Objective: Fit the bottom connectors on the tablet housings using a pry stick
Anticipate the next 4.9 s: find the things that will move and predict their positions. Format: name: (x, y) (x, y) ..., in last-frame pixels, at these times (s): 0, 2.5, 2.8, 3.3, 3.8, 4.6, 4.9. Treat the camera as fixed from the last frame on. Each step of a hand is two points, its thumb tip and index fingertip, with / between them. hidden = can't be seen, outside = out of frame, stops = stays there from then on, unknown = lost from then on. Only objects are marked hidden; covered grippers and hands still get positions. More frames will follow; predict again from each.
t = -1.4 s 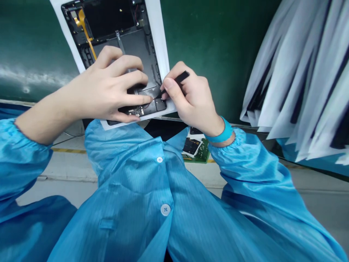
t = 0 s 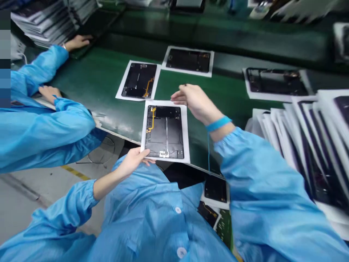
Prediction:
black tablet housing on white sheet: (165, 132) (182, 135) (182, 135) (182, 135) (182, 135) (182, 135) (185, 136)
black tablet housing on white sheet: (139, 80) hidden hidden hidden hidden outside outside
black pry stick: (183, 87) (220, 164) (233, 168) hidden hidden hidden (226, 191)
right hand: (179, 87)/(175, 96) (213, 161)/(217, 167) (225, 161)/(232, 170) unknown

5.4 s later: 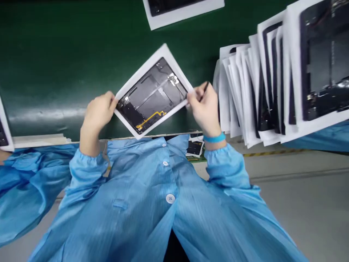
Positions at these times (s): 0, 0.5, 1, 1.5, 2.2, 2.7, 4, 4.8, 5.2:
black tablet housing on white sheet: (153, 95) (151, 103) (144, 92) (146, 96) (145, 97) stops
black pry stick: (204, 90) (198, 104) (188, 125) (169, 113) (175, 111) (173, 111) (169, 115) (166, 116) (166, 116)
left hand: (117, 100)/(117, 104) (122, 92)/(123, 98) (155, 85)/(156, 75) (151, 126)/(152, 121) (157, 119)/(154, 122) (153, 123)/(157, 121) (155, 121)/(156, 120) (153, 123)/(154, 117) (149, 129)/(153, 124)
right hand: (184, 94)/(199, 98) (179, 108)/(194, 110) (184, 118)/(178, 133) (165, 110)/(163, 117) (173, 108)/(167, 113) (172, 109)/(167, 114) (164, 115)/(161, 118) stops

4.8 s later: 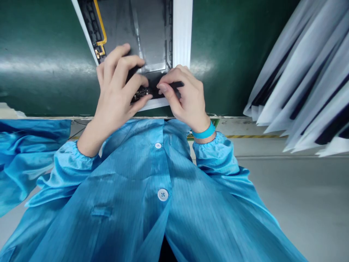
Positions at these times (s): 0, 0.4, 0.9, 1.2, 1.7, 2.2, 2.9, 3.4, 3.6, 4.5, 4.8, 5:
black tablet housing on white sheet: (135, 36) (134, 38) (134, 38) (135, 39) (135, 38) (133, 31) (132, 26) (133, 27) stops
black pry stick: (170, 86) (170, 85) (169, 87) (168, 89) (168, 88) (167, 84) (170, 78) (171, 79) stops
left hand: (146, 96)/(149, 86) (141, 105)/(147, 96) (140, 106)/(144, 96) (139, 107)/(144, 97) (144, 103)/(145, 98) (139, 102)/(147, 95) (139, 102)/(144, 93) (139, 103)/(150, 93) (139, 102)/(149, 93) (142, 101)/(147, 90) stops
right hand: (160, 90)/(157, 93) (162, 87)/(159, 93) (160, 87)/(159, 95) (158, 89)/(155, 96) (158, 88)/(155, 94) (157, 83)/(155, 92) (159, 80)/(160, 85) (162, 77)/(162, 88) (161, 78)/(160, 89) (162, 79)/(164, 88) stops

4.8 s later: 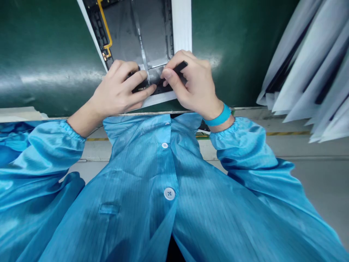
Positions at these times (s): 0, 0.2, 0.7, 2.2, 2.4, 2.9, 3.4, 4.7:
black tablet housing on white sheet: (136, 31) (136, 30) (135, 28) (136, 23) (135, 23) (136, 23) (136, 23) (136, 27)
black pry stick: (174, 72) (174, 72) (173, 73) (185, 60) (189, 60) (184, 66) (180, 66) (180, 66)
left hand: (147, 97)/(152, 86) (146, 98)/(153, 86) (146, 98)/(154, 87) (150, 97)/(163, 78) (152, 97)/(164, 80) (149, 99)/(163, 81) (145, 102)/(161, 85) (149, 102)/(161, 83)
right hand: (163, 71)/(167, 83) (160, 72)/(167, 83) (162, 72)/(164, 83) (182, 49)/(177, 71) (181, 53)/(178, 74) (176, 61)/(178, 76) (173, 62)/(171, 77) (170, 63)/(168, 78)

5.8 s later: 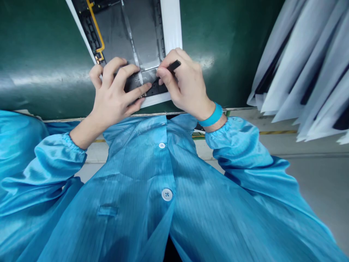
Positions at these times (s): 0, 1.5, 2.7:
black tablet housing on white sheet: (128, 33) (128, 34) (126, 43)
black pry stick: (168, 71) (172, 70) (216, 46)
left hand: (144, 101)/(147, 85) (145, 101)/(153, 83) (82, 68)/(82, 49)
right hand: (159, 68)/(161, 81) (165, 67)/(166, 80) (236, 5)/(198, 57)

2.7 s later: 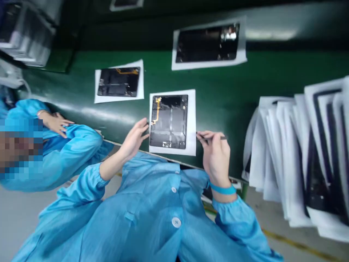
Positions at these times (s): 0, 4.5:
black pry stick: (212, 138) (179, 132)
right hand: (216, 130)/(204, 139) (158, 116)/(180, 124)

